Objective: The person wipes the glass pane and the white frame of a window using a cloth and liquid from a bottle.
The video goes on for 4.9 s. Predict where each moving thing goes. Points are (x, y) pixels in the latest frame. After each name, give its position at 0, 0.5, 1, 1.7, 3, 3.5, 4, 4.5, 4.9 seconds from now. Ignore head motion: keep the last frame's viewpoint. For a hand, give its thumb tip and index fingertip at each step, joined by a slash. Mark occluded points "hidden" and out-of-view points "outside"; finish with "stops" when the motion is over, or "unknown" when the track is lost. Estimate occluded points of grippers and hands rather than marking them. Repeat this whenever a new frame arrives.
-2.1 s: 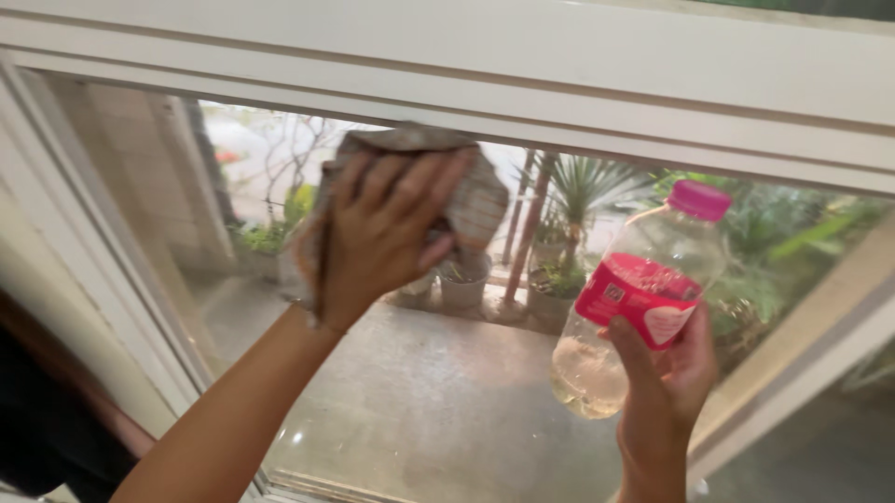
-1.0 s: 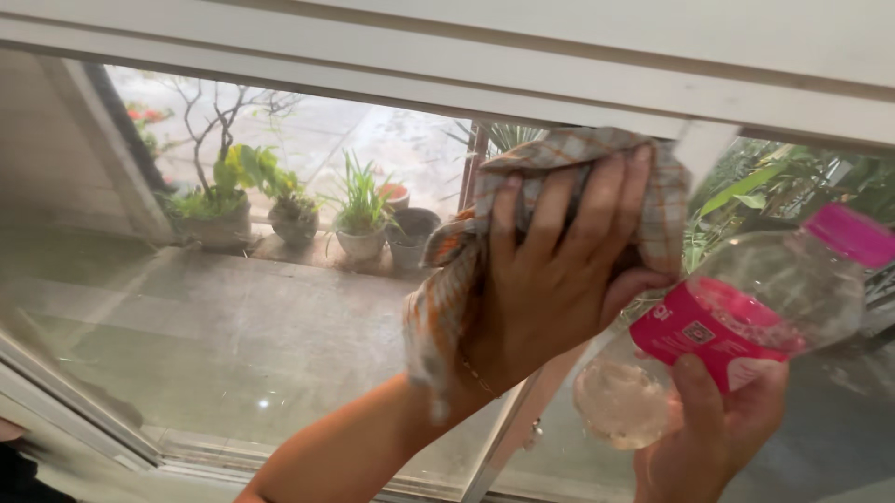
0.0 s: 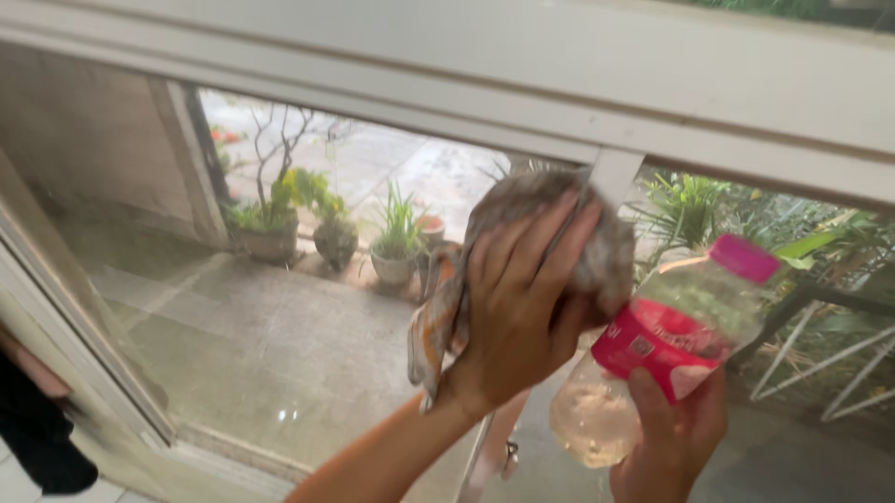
checkered cloth: (524, 258) (530, 248) (534, 246) (458, 439) (102, 248) (69, 250) (69, 267) outside (54, 367)
clear plastic bottle with pink cap and label: (660, 352) (684, 353) (695, 348) (673, 351) (272, 300) (276, 303) (230, 327) (218, 338) (198, 376)
left hand: (582, 286)/(584, 215) (631, 267)/(639, 204) (604, 257)/(630, 232) (501, 444)/(532, 432) (128, 252)/(56, 203) (119, 259)/(69, 211) (91, 262)/(11, 234) outside (82, 352)/(16, 340)
right hand: (638, 368)/(686, 320) (655, 370)/(705, 325) (664, 372)/(711, 331) (648, 371)/(683, 341) (252, 321)/(286, 288) (256, 325)/(288, 293) (212, 342)/(241, 314) (201, 355)/(233, 319) (187, 391)/(212, 357)

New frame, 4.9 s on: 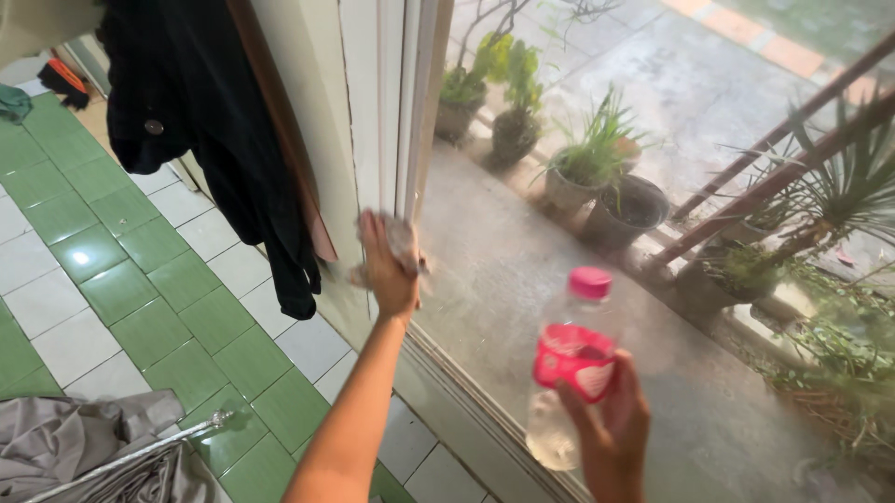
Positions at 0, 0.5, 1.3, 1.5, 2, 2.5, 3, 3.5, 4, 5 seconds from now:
checkered cloth: (396, 251) (401, 321) (414, 345) (423, 320) (641, 415) (645, 475) (602, 424) (601, 391) (628, 313) (653, 454)
clear plastic bottle with pink cap and label: (573, 367) (479, 394) (487, 446) (514, 433) outside outside (729, 493) (731, 436) (784, 478) outside
left hand: (416, 244)/(377, 214) (402, 315)/(373, 296) (424, 329)/(388, 314) (436, 315)/(405, 293) (693, 433)/(712, 428) (651, 471)/(656, 459) (628, 406)/(581, 384) (644, 388)/(583, 352) (671, 354)/(609, 307) (684, 453)/(648, 419)
right hand: (563, 383)/(589, 350) (471, 402)/(486, 376) (481, 452)/(496, 427) (503, 450)/(522, 431) outside outside (739, 493)/(731, 488) (774, 458)/(774, 462) outside outside

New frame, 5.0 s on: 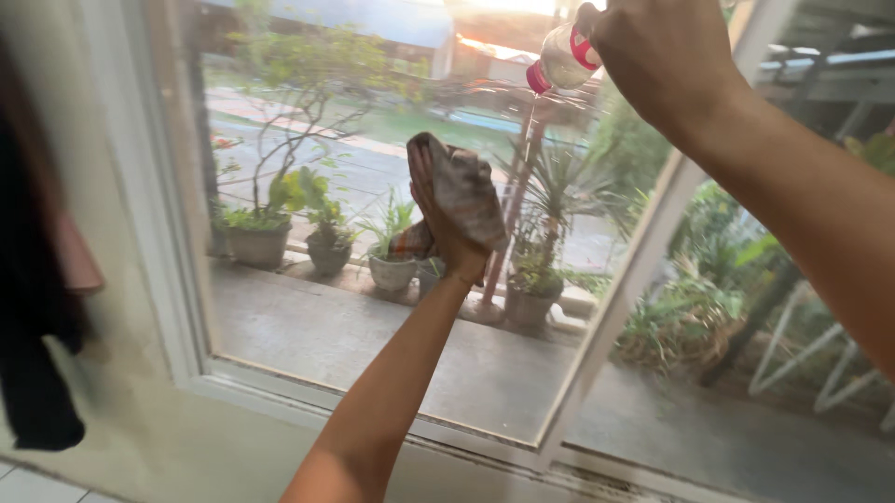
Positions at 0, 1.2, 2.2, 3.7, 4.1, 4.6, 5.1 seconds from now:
checkered cloth: (456, 196) (245, 224) (493, 228) (591, 26) (643, 203) (584, 312) (696, 168)
clear plastic bottle with pink cap and label: (590, 45) (332, 55) (603, 344) (567, 398) (600, 412) (657, 414) (659, 414)
left hand: (474, 187)/(426, 146) (266, 203)/(217, 174) (523, 236)/(552, 192) (607, 9)/outside (670, 209)/(721, 168) (604, 319)/(634, 281) (718, 144)/(742, 93)
right hand: (630, 35)/(636, 41) (323, 59)/(310, 29) (597, 341)/(607, 319) (553, 405)/(566, 384) (589, 408)/(611, 391) (652, 414)/(676, 397) (648, 407)/(678, 394)

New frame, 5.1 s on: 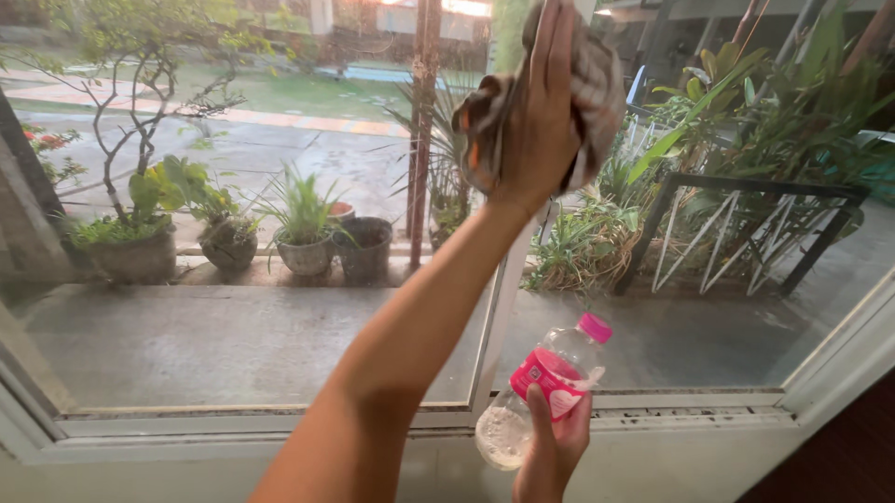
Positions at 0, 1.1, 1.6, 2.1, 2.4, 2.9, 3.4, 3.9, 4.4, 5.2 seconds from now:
checkered cloth: (543, 112) (529, 213) (488, 318) (528, 184) (492, 293) (474, 366) (486, 348) (502, 289) (508, 274) (453, 386)
clear plastic bottle with pink cap and label: (547, 388) (547, 397) (550, 400) (562, 405) (558, 406) (544, 411) (545, 414) (542, 415) stops
left hand: (562, 80)/(570, 13) (522, 217)/(535, 142) (496, 299)/(507, 259) (539, 165)/(548, 122) (505, 276)/(507, 245) (487, 364)/(486, 318) (490, 351)/(503, 309) (506, 281)/(518, 237) (522, 260)/(532, 222) (470, 386)/(493, 357)
right hand: (534, 385)/(565, 360) (537, 394)/(562, 370) (538, 403)/(563, 378) (548, 403)/(578, 381) (546, 406)/(570, 386) (534, 410)/(557, 389) (534, 415)/(556, 394) (529, 416)/(553, 392) (537, 417)/(556, 398) (532, 420)/(554, 400)

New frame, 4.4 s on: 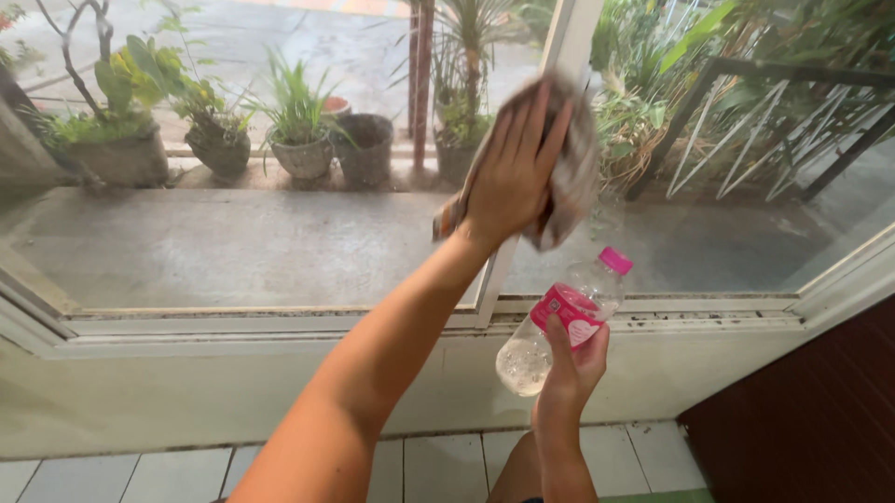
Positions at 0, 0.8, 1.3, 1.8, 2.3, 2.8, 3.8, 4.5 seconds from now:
checkered cloth: (531, 165) (465, 289) (467, 301) outside (433, 174) (45, 27) outside outside
clear plastic bottle with pink cap and label: (565, 320) (559, 323) (559, 320) (563, 317) (511, 205) (451, 201) (478, 202) (458, 241)
left hand: (549, 149)/(566, 98) (482, 289)/(508, 260) (490, 301)/(515, 272) outside (453, 165)/(484, 112) (148, 72)/(89, 6) outside outside
right hand: (555, 318)/(575, 300) (549, 321)/(573, 302) (546, 317)/(566, 301) (550, 311)/(576, 292) (492, 211)/(517, 186) (439, 201)/(459, 175) (461, 205)/(486, 177) (442, 251)/(466, 214)

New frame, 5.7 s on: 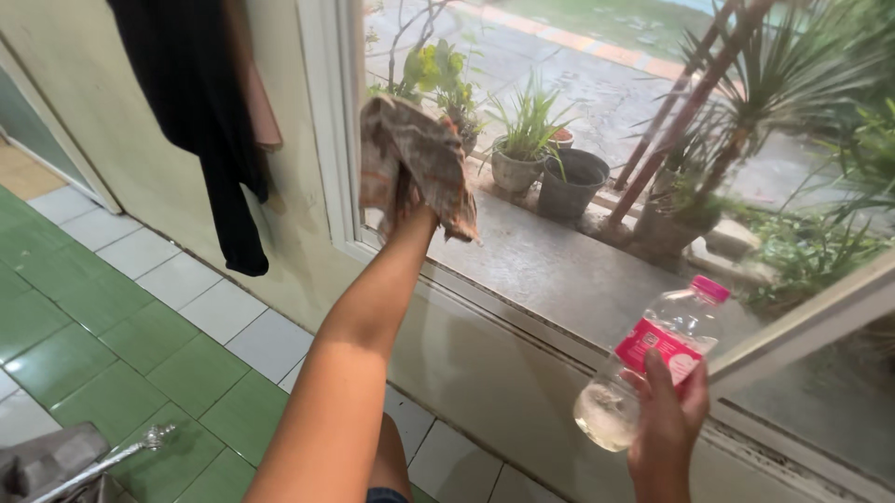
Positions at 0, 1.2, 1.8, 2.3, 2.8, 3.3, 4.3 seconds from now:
checkered cloth: (415, 165) (586, 322) (579, 328) (587, 318) (576, 173) (680, 313) (822, 270)
clear plastic bottle with pink cap and label: (654, 361) (776, 239) (662, 203) (741, 248) (730, 317) (806, 417) (872, 477)
left hand: (446, 135)/(420, 86) (567, 321)/(622, 295) (578, 325)/(619, 298) (577, 320)/(625, 285) (635, 179)/(645, 110) (826, 263)/outside (861, 287)/outside
right hand: (656, 355)/(677, 336) (810, 215)/(767, 188) (692, 164)/(670, 144) (781, 203)/(747, 187) (771, 285)/(709, 271) (873, 403)/(785, 359) outside/(877, 433)

